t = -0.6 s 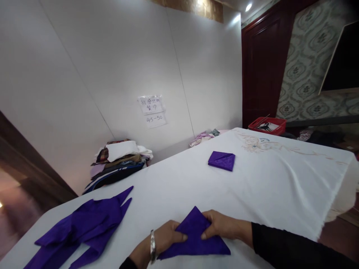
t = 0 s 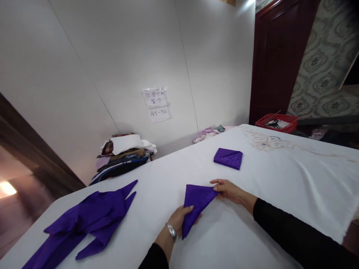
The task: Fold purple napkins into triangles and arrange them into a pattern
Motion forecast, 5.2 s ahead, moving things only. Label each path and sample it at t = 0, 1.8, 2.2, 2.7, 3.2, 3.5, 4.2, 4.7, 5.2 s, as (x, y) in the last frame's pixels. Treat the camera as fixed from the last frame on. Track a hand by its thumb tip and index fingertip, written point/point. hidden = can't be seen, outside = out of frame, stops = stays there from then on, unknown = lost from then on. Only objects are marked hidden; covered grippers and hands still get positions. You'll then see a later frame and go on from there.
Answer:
purple napkin folded into a small triangle: (196, 203) hidden (208, 157) (206, 157) (209, 155) stops
left hand: (195, 206)/(195, 207) (210, 196)/(211, 193) (210, 197)/(212, 195) stops

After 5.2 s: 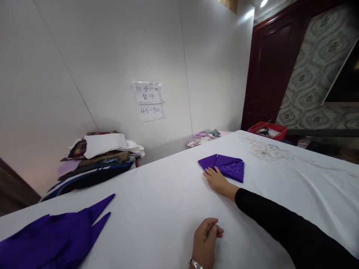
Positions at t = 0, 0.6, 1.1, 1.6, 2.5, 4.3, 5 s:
purple cloth napkin: (81, 246) (81, 246) (81, 246) (81, 246) (81, 246) (79, 263) (175, 258)
left hand: (217, 224)/(218, 222) (218, 226)/(218, 224) (212, 226)/(216, 221) (214, 183)/(212, 172) (211, 190)/(208, 178) outside outside
right hand: (208, 180)/(203, 174) (226, 180)/(223, 171) (216, 176)/(214, 170) (215, 178)/(215, 171) (214, 176)/(212, 170) (206, 260)/(194, 248) outside

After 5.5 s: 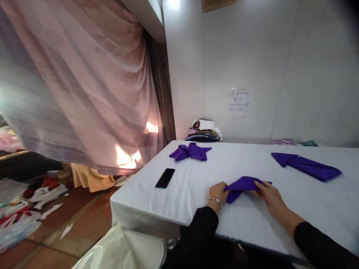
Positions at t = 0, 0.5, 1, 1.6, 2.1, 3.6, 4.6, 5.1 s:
purple cloth napkin: (245, 185) (243, 189) (246, 190) (246, 159) (235, 184) (235, 183) (252, 163) (239, 166)
left hand: (229, 189)/(227, 187) (218, 197)/(224, 194) (235, 185)/(232, 180) (228, 156)/(232, 154) (219, 185)/(222, 184) (235, 176)/(237, 175) (196, 153)/(194, 156) unknown
right hand: (253, 182)/(255, 182) (260, 189)/(261, 188) (262, 194)/(259, 185) (259, 169)/(260, 160) (260, 182)/(257, 181) (246, 174)/(243, 177) (300, 148)/(304, 151) (279, 149)/(280, 154)

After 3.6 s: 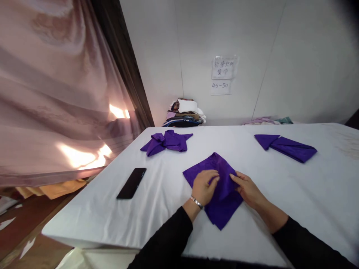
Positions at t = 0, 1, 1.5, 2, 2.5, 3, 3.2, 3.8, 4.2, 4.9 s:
purple cloth napkin: (218, 187) (241, 166) (223, 160) (236, 193) (221, 180) (220, 181) (221, 181) (224, 181) (222, 164) (218, 168)
left hand: (217, 178)/(220, 175) (162, 158)/(159, 162) unknown
right hand: (230, 175)/(226, 177) (303, 142)/(305, 144) (271, 139)/(270, 144) (276, 158)/(275, 161) (259, 171)/(256, 166) (255, 189)/(254, 191) (256, 187)/(257, 191) (266, 187)/(268, 192) (245, 128)/(243, 129) (278, 203)/(269, 191)

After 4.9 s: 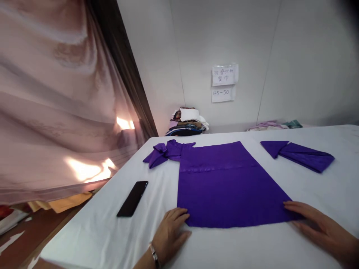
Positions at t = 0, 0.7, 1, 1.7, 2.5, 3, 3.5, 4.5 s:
purple cloth napkin: (223, 181) (233, 190) (243, 218) (228, 183) (223, 184) (232, 185) (232, 186) (227, 183)
left hand: (187, 231)/(191, 215) (188, 227)/(196, 221) outside unknown

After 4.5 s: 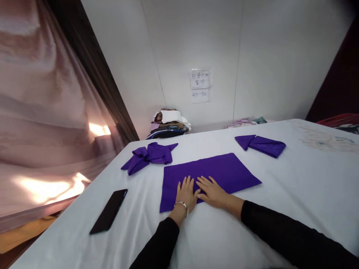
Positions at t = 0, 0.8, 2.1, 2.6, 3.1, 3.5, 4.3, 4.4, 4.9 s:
left hand: (199, 190)/(195, 180) (177, 185)/(170, 179) (183, 171)/(174, 166) (183, 170)/(174, 166) (188, 189)/(179, 180) (181, 191)/(172, 182) (194, 176)/(188, 169) (189, 173)/(183, 167) (185, 171)/(177, 166)
right hand: (198, 196)/(195, 182) (225, 180)/(224, 168) (198, 188)/(195, 175) (237, 173)/(237, 164) (228, 177)/(229, 168) (218, 192)/(214, 179) (193, 184)/(193, 173) (189, 180)/(190, 170) (229, 161)/(231, 155)

